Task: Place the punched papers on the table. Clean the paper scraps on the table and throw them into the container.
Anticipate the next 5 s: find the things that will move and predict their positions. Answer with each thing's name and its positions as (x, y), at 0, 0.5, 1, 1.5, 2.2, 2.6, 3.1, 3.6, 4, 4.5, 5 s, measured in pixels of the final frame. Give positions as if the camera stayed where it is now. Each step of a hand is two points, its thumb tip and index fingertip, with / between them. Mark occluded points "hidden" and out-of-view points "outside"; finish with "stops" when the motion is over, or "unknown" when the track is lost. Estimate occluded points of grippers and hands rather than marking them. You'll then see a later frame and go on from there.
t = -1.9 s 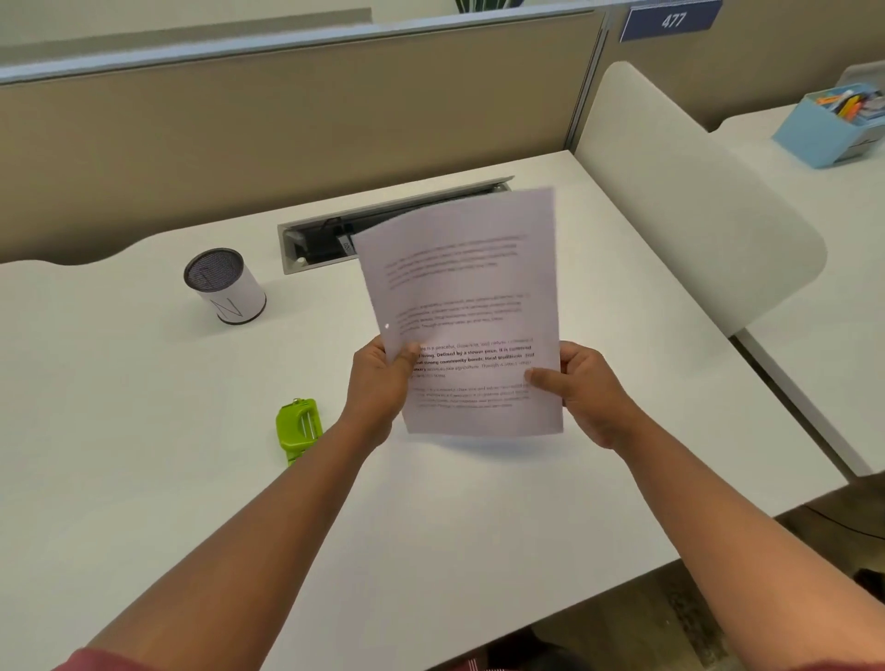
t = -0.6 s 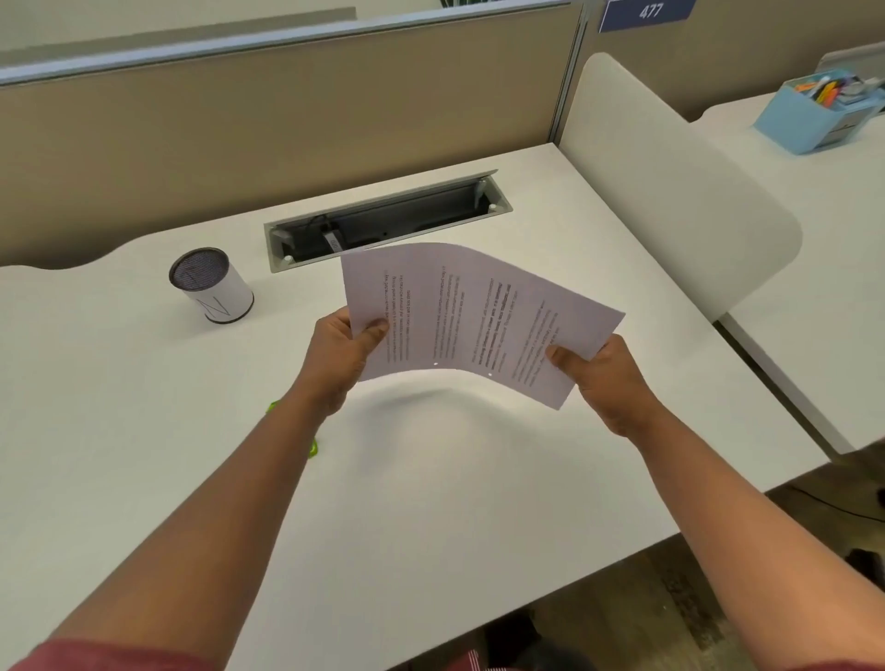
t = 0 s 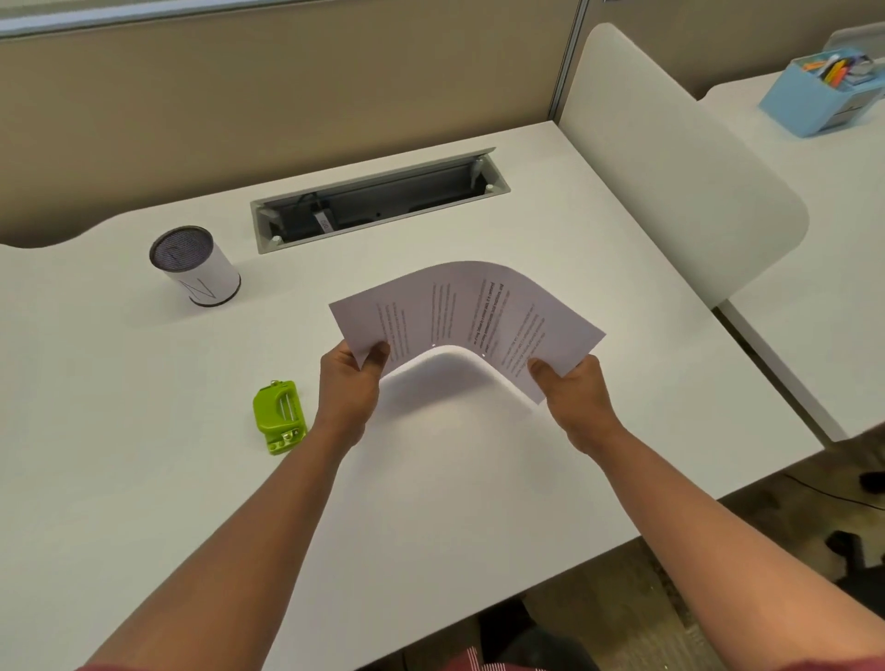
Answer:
punched printed papers: (467, 310) (462, 314) (458, 301) (426, 291) (448, 297) (530, 312) (604, 325) (592, 325) (589, 329) (590, 328) (592, 316)
left hand: (381, 347)/(385, 334) (377, 354)/(380, 340) (360, 308)/(368, 303) (335, 242)/(346, 258) (388, 301)/(374, 286) (488, 304)/(487, 296) (573, 311)/(538, 282) (569, 309)/(525, 276) (568, 313)/(541, 290) (563, 309)/(536, 282) (475, 338)/(465, 319)
right hand: (534, 362)/(532, 347) (529, 370)/(523, 353) (526, 367)/(522, 343) (505, 292)/(499, 268) (514, 290)/(504, 283) (599, 292)/(597, 289) (651, 295)/(655, 288) (646, 292)/(648, 277) (634, 301)/(633, 285) (631, 302)/(636, 282) (507, 347)/(507, 304)

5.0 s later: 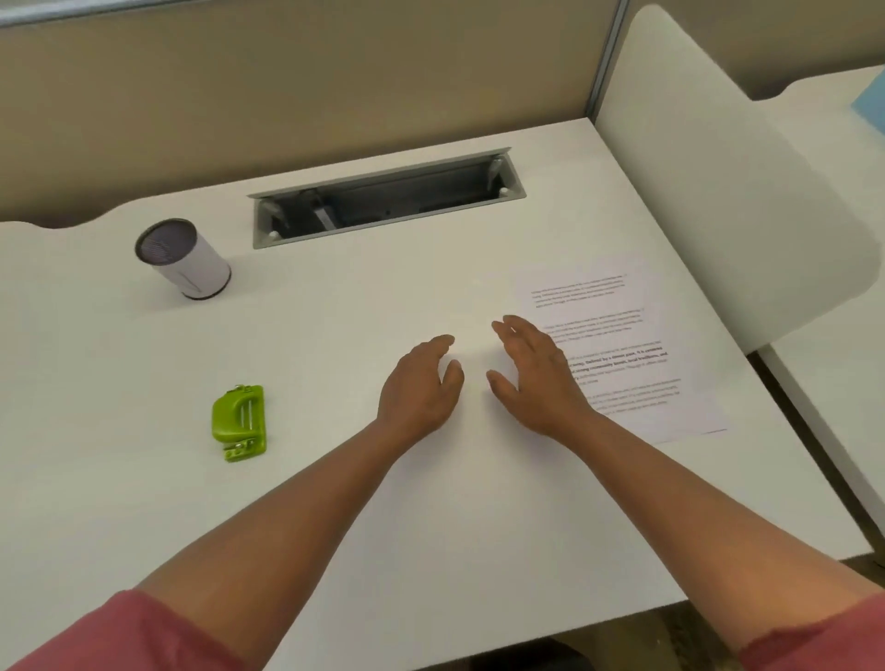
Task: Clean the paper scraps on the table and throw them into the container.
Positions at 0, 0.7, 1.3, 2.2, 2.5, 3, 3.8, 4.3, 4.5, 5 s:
green hole punch: (239, 422) (241, 422) (241, 422) (242, 421) (237, 425) (125, 438) (16, 470) (4, 480) stops
left hand: (445, 364)/(441, 340) (218, 408)/(208, 411) (237, 417)/(201, 413) (235, 411)/(198, 421) (234, 414)/(185, 428) (93, 441)/(69, 449) outside (45, 441)/(28, 430) (135, 423)/(132, 411) (177, 420)/(172, 396)
right hand: (482, 377)/(489, 328) (233, 462)/(233, 368) (229, 471)/(223, 363) (225, 470)/(216, 366) (219, 471)/(210, 371) (70, 497)/(85, 399) outside (66, 462)/(69, 439) (159, 429)/(156, 424) (243, 455)/(248, 447)

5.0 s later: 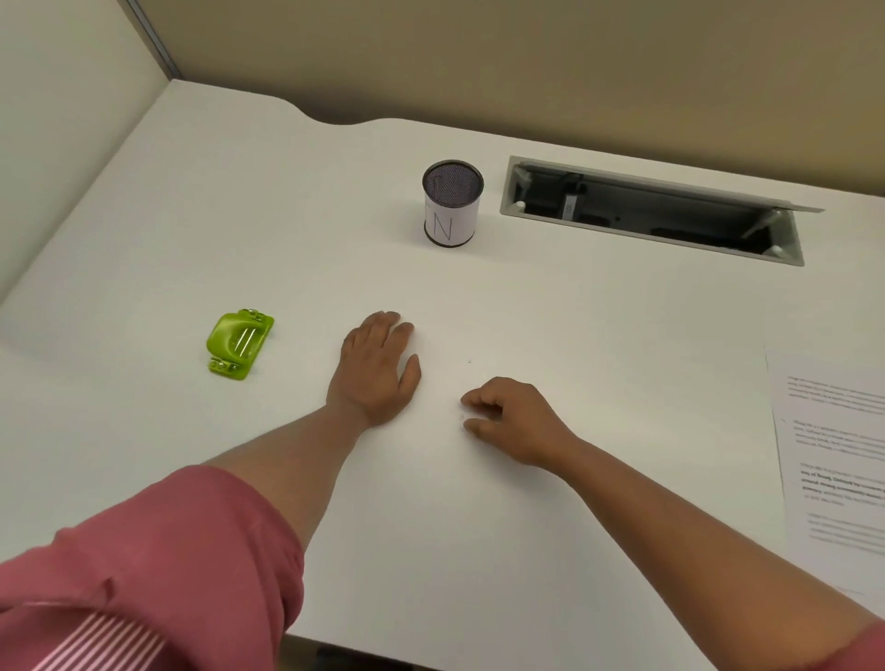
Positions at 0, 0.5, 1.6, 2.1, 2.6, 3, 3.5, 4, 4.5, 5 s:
right hand: (472, 424)/(471, 416) (469, 414)/(475, 423) (479, 283)/(470, 289) (470, 158)/(461, 166) (461, 176)/(454, 172) (462, 239)/(456, 236) (483, 368)/(497, 371) (487, 359)/(491, 371) (478, 342)/(481, 347) (471, 188)/(466, 193)

